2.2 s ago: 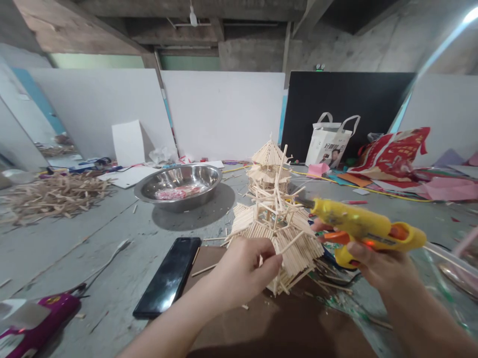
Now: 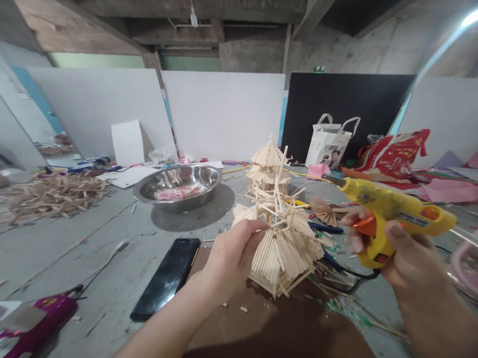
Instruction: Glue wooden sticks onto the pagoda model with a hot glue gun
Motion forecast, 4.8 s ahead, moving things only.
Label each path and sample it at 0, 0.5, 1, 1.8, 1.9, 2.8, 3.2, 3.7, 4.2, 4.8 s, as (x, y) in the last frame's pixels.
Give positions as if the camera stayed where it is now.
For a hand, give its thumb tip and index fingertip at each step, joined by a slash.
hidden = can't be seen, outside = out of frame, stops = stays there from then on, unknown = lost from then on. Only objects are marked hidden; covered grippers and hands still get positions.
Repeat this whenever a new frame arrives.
yellow hot glue gun: (391, 213) (378, 222) (361, 226) (358, 226) (359, 226) (360, 225) (357, 226) (361, 226) (358, 226) (321, 182)
thin wooden stick: (273, 230) (273, 230) (271, 218) (272, 218) (272, 218) (271, 218) (271, 218) (272, 220) (271, 219) (232, 177)
left hand: (258, 233)/(268, 230) (255, 232)/(257, 236) (250, 225)/(248, 238) (252, 226)/(250, 236) (253, 226)/(251, 236) (251, 225)/(251, 235) (252, 225)/(250, 238) (253, 227)/(252, 239) (252, 227)/(251, 242) (219, 184)/(223, 198)
right hand: (389, 224)/(363, 214) (375, 236)/(347, 228) (355, 239)/(337, 234) (345, 238)/(342, 245) (345, 238)/(343, 244) (349, 237)/(348, 243) (345, 240)/(344, 243) (348, 239)/(348, 243) (346, 239)/(345, 244) (312, 194)/(316, 207)

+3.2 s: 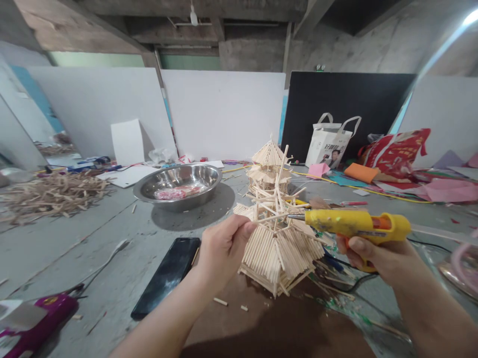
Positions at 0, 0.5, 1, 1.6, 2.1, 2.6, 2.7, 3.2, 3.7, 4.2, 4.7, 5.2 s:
yellow hot glue gun: (358, 226) (361, 225) (358, 226) (322, 181) (291, 177) (289, 179) (289, 179) (288, 178) (288, 178) (291, 179) (363, 187) (333, 209)
thin wooden stick: (271, 218) (273, 219) (272, 219) (232, 176) (230, 164) (237, 171) (237, 171) (236, 170) (236, 170) (236, 171) (236, 169) (243, 180)
left hand: (252, 225)/(251, 237) (254, 226)/(252, 238) (252, 226)/(251, 242) (219, 183)/(223, 197) (222, 174)/(228, 177) (228, 176)/(230, 184) (226, 176)/(230, 184) (225, 177)/(230, 185) (226, 177)/(230, 184) (226, 177)/(230, 184) (226, 176)/(227, 182) (233, 183)/(232, 189)
right hand: (345, 239)/(344, 243) (348, 238)/(348, 242) (346, 238)/(345, 244) (313, 193)/(316, 207) (280, 190)/(294, 198) (278, 192)/(295, 199) (278, 192)/(295, 200) (277, 192)/(292, 198) (279, 193)/(294, 199) (283, 194)/(296, 198) (356, 186)/(360, 193) (330, 206)/(339, 213)

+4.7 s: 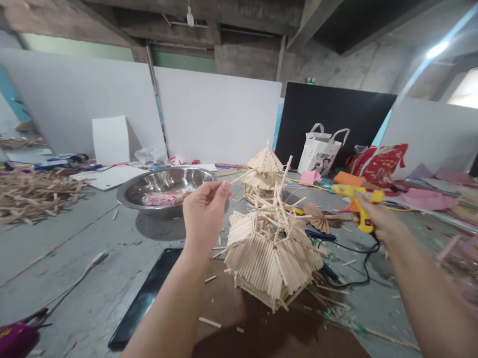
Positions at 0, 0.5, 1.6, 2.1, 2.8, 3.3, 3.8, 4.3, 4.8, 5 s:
yellow hot glue gun: (358, 198) (328, 218) hidden hidden hidden hidden hidden hidden hidden hidden
thin wooden stick: (240, 177) (246, 189) (261, 199) stops
left hand: (229, 185)/(229, 191) (236, 192)/(234, 198) (245, 201)/(242, 209) (247, 202)/(245, 211) stops
right hand: (353, 196)/(356, 204) (325, 215)/(334, 221) (286, 199)/(283, 199) (282, 200)/(280, 200) stops

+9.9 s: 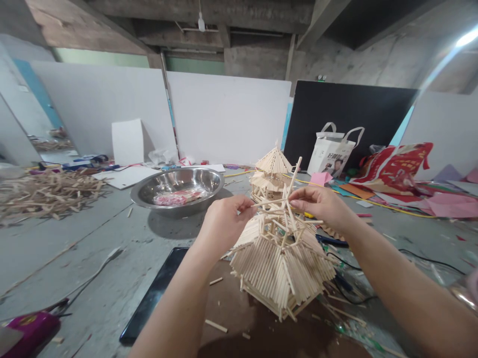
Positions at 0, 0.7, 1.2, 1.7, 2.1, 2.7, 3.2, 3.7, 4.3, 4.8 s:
wooden stick pagoda section with open top: (282, 259) (282, 259) (282, 259) (282, 259) (282, 259) (282, 258) (280, 256) (284, 247) (292, 251) (292, 251)
left hand: (254, 209)/(254, 213) (253, 209)/(253, 214) (255, 211)/(254, 210) (246, 205)/(245, 206) (242, 201)/(240, 209) (253, 216)/(255, 214) (251, 211)/(249, 217) (254, 225)/(256, 218) (268, 242)/(271, 234) (267, 219)/(272, 213)
right hand: (290, 204)/(289, 203) (290, 204)/(290, 203) (290, 204)/(289, 203) (305, 197)/(304, 196) (335, 211)/(331, 211) (301, 239)/(299, 239) (301, 232)/(296, 235) (301, 218)/(297, 221) (307, 217)/(299, 212) (325, 228)/(321, 224)

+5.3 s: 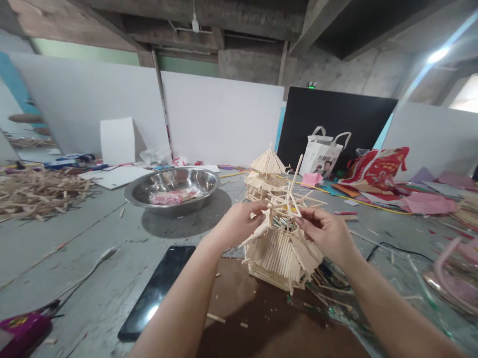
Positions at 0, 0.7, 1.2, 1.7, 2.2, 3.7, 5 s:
wooden stick pagoda section with open top: (283, 243) (285, 243) (283, 243) (290, 242) stops
left hand: (264, 217)/(273, 212) (255, 212)/(260, 205) (242, 200)/(242, 203) (248, 218)/(264, 195) (250, 221)/(270, 198) (279, 241)/(298, 214) (279, 241)/(293, 211)
right hand: (296, 220)/(290, 216) (311, 225)/(309, 222) (306, 223)/(306, 217) (311, 222)/(309, 217) (312, 221)/(310, 216) (298, 242)/(293, 213) (296, 240)/(295, 212)

